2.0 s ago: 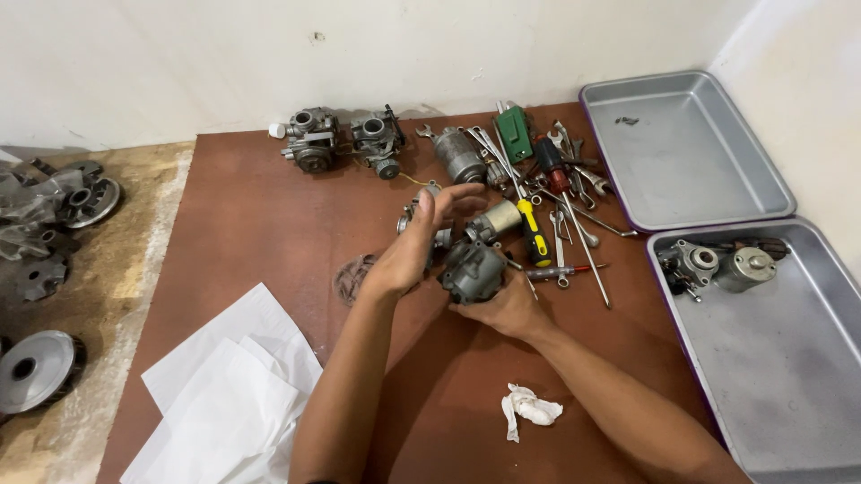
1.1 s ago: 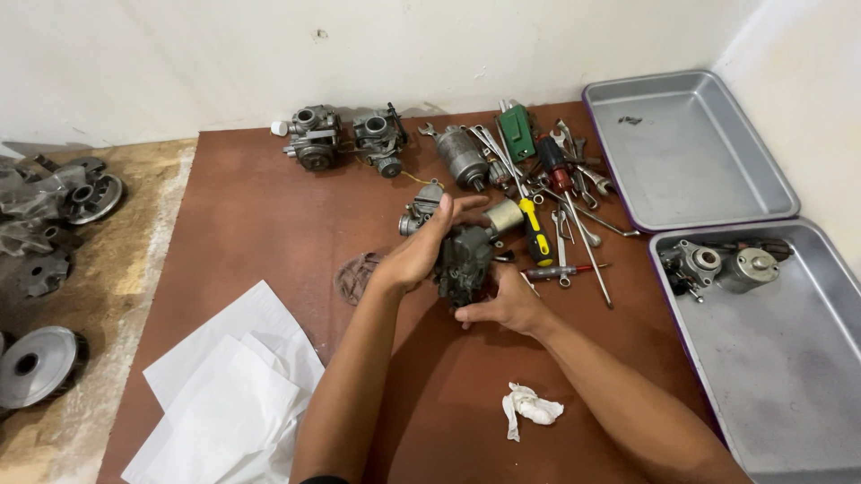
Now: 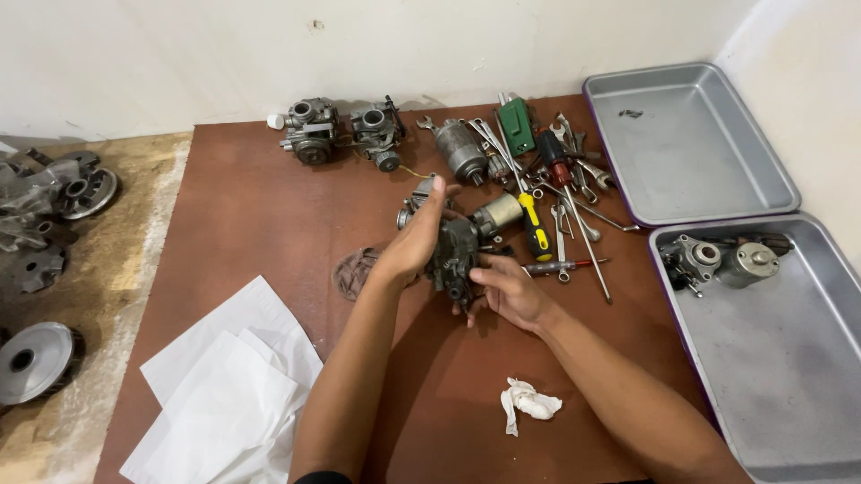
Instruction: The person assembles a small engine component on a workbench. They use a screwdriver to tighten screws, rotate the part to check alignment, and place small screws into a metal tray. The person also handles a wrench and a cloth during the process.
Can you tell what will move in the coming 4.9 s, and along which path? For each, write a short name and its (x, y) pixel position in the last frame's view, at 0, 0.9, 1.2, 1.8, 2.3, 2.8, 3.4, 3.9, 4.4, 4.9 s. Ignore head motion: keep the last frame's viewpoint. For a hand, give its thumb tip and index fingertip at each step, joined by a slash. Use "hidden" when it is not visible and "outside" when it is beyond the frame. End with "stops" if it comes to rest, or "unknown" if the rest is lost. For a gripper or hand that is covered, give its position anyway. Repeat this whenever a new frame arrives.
dark grey carburetor: (456, 261) (461, 260) (463, 259) (462, 263) (454, 262) (450, 258) (442, 260) (442, 267) (440, 276) (443, 278)
small crumpled white tissue: hidden hidden hidden hidden (537, 277) (537, 277) (537, 277) (537, 277) (515, 290) (541, 304)
left hand: (439, 174)/(458, 185) (448, 176)/(455, 186) (451, 176)/(453, 186) (450, 174)/(455, 183) (445, 190)/(462, 186) (423, 192)/(450, 188) (415, 197)/(441, 194) (409, 202)/(437, 201) (405, 214)/(436, 210) (414, 216)/(443, 213)
right hand: (473, 274)/(457, 266) (485, 261)/(465, 275) (487, 253)/(460, 278) (492, 258)/(457, 277) (452, 288)/(452, 269) (457, 293)/(476, 297) (489, 277)/(498, 277) (618, 201)/(615, 195) (530, 305)/(524, 295) (567, 318)/(550, 305)

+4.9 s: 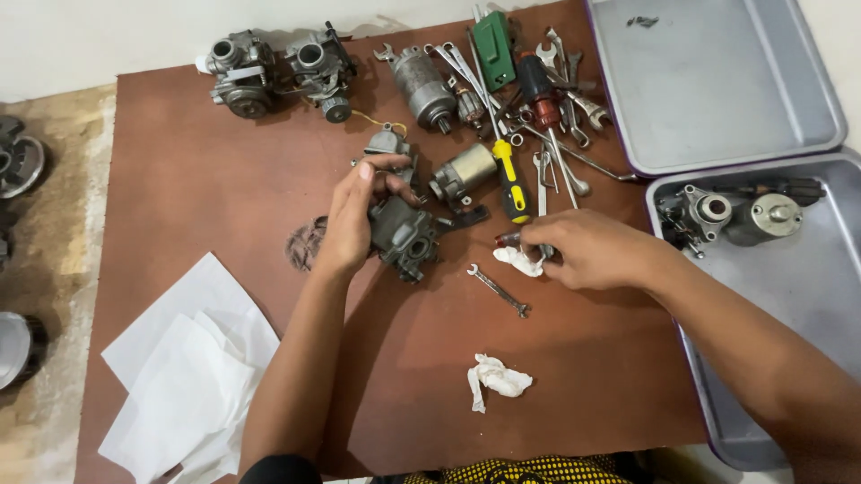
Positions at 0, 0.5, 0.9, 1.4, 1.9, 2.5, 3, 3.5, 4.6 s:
twisted white tissue: (499, 379) (499, 379) (487, 370) hidden hidden hidden (531, 262) stops
small crumpled white tissue: (519, 259) (501, 346) hidden hidden hidden hidden (536, 255) stops
small dark screws: (642, 21) (642, 21) (642, 21) (642, 21) (642, 21) (642, 21) (642, 21) (642, 21) outside
left hand: (359, 166)/(400, 156) (364, 164)/(404, 157) (366, 162)/(405, 155) (360, 164)/(402, 154) (359, 188)/(410, 171) (358, 201)/(412, 189) (359, 204)/(414, 195) (353, 203)/(413, 199) (371, 207)/(420, 209)
right hand: (551, 273)/(533, 257) (499, 384)/(512, 332) (500, 367)/(487, 348) (502, 307)/(497, 290) (490, 279)/(518, 273) (500, 292)/(501, 266) (486, 195)/(466, 149) (495, 199)/(474, 154) (673, 4)/outside

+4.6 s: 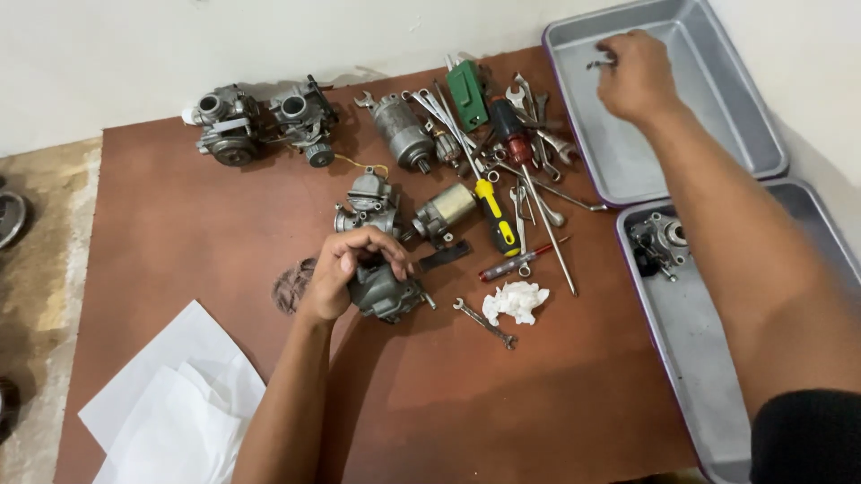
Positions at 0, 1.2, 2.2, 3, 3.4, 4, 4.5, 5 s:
dark grey carburetor: (386, 289) (375, 286) (382, 277) stops
small dark screws: (600, 62) (601, 91) (605, 105) (620, 108) (615, 113) (615, 115) (620, 96) (443, 312)
left hand: (352, 260)/(399, 259) (306, 241)/(398, 206) (317, 231)/(399, 193) (328, 222)/(404, 190) (336, 223)/(406, 191) (335, 224)/(405, 187) (331, 215)/(401, 186) (328, 222)/(396, 185)
right hand: (612, 71)/(596, 52) (618, 104)/(614, 98) (621, 110)/(612, 102) (636, 114)/(630, 107) (630, 117)/(622, 114) (623, 117)/(621, 115) (631, 103)/(627, 97) (469, 304)/(457, 304)

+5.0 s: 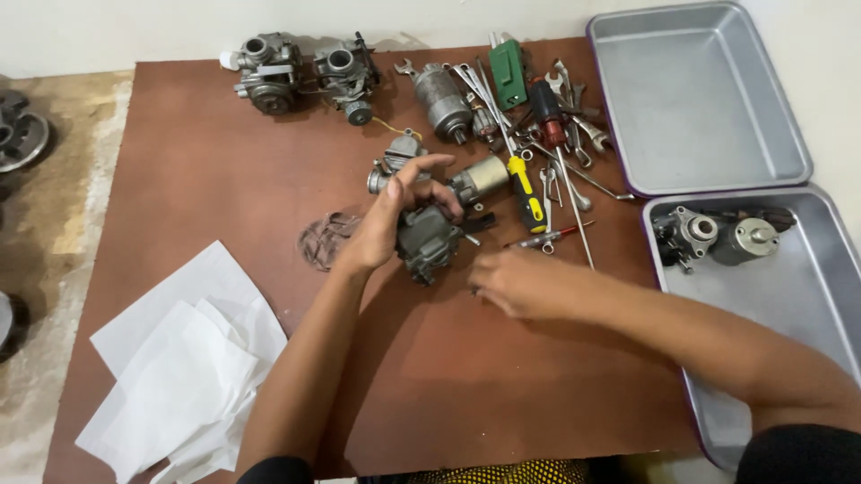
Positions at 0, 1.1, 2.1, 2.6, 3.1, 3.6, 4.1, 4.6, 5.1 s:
small dark screws: (475, 290) (458, 301) (462, 306) (460, 313) stops
left hand: (386, 182)/(448, 157) (399, 182)/(455, 159) (401, 181)/(457, 161) (403, 181)/(458, 161) (404, 182)/(459, 160) (405, 182)/(460, 159) (404, 185)/(458, 162) (406, 184)/(458, 162) (403, 191)/(459, 161)
right hand: (495, 287)/(482, 286) (478, 298)/(476, 295) (481, 309)/(477, 303) (478, 304)/(464, 302) (469, 233)/(462, 231) (476, 229)/(464, 229) (500, 239)/(487, 244) (485, 312)/(483, 302) (483, 319)/(483, 309)

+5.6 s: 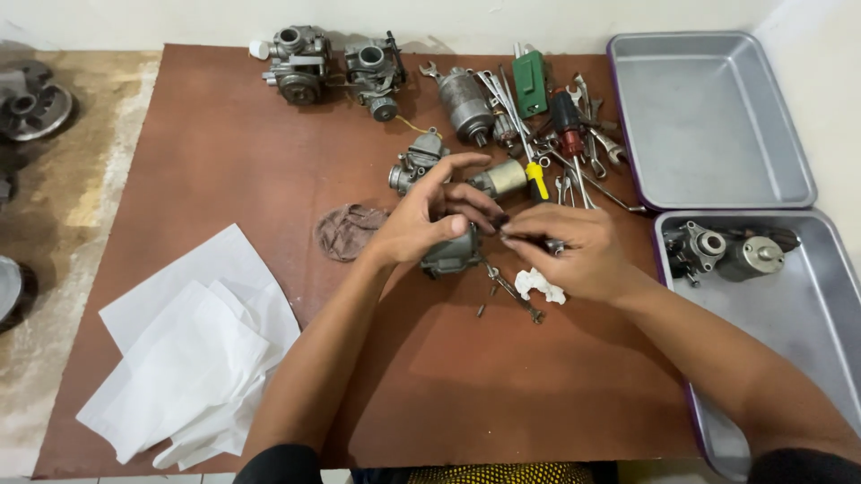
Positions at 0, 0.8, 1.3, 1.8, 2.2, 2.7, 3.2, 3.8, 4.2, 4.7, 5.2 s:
left hand: (465, 227)/(485, 155) (425, 183)/(481, 150) (423, 182)/(479, 149) (422, 185)/(482, 155) (427, 185)/(484, 157) (429, 184)/(485, 157) (427, 185)/(485, 155) (428, 180)/(482, 154) (425, 178)/(483, 153) (392, 164)/(475, 146) (421, 170)/(480, 154)
right hand: (513, 245)/(506, 236) (487, 227)/(479, 227) (496, 228)/(478, 226) (516, 261)/(506, 258) (500, 309)/(501, 301) (518, 301)/(513, 292) (519, 291)/(515, 289) (515, 248)/(493, 245) (511, 251)/(479, 242) (521, 249)/(483, 237) (524, 249)/(486, 231)

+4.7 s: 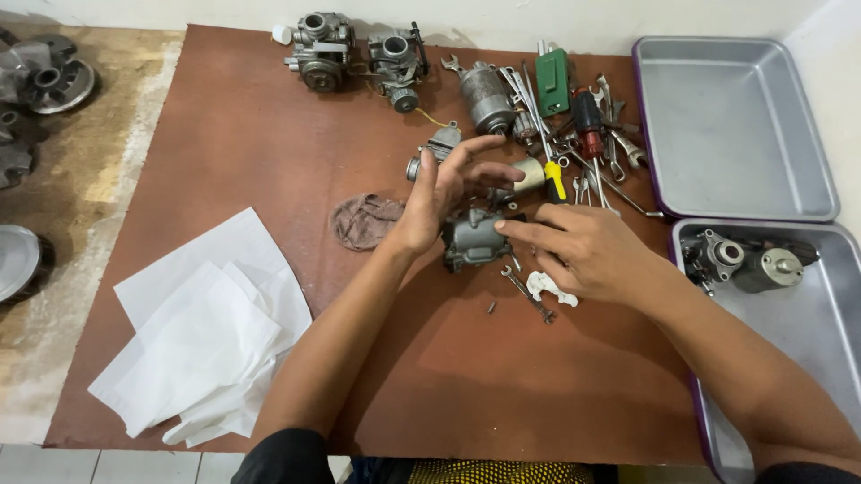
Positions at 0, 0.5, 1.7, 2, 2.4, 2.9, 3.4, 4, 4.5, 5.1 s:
long screwdriver with red and black handle: (595, 161) (595, 161) (595, 161) (595, 161) (595, 161) (595, 161) (595, 161) (595, 161) (604, 166) (702, 58)
left hand: (418, 152)/(501, 139) (447, 159)/(505, 147) (486, 233)/(526, 160) (484, 228)/(522, 163) (482, 224)/(521, 164) (475, 218)/(519, 161) (476, 220)/(522, 164) (474, 221)/(520, 162) (484, 217)/(526, 163) (483, 217)/(527, 167)
right hand: (542, 245)/(504, 231) (545, 245)/(508, 225) (525, 220)/(517, 214) (514, 218)/(509, 214) (507, 217)/(503, 217) (506, 217)/(500, 220) (507, 221)/(498, 223) (518, 216)/(500, 213) (607, 187)/(612, 185) (665, 93)/(655, 91)

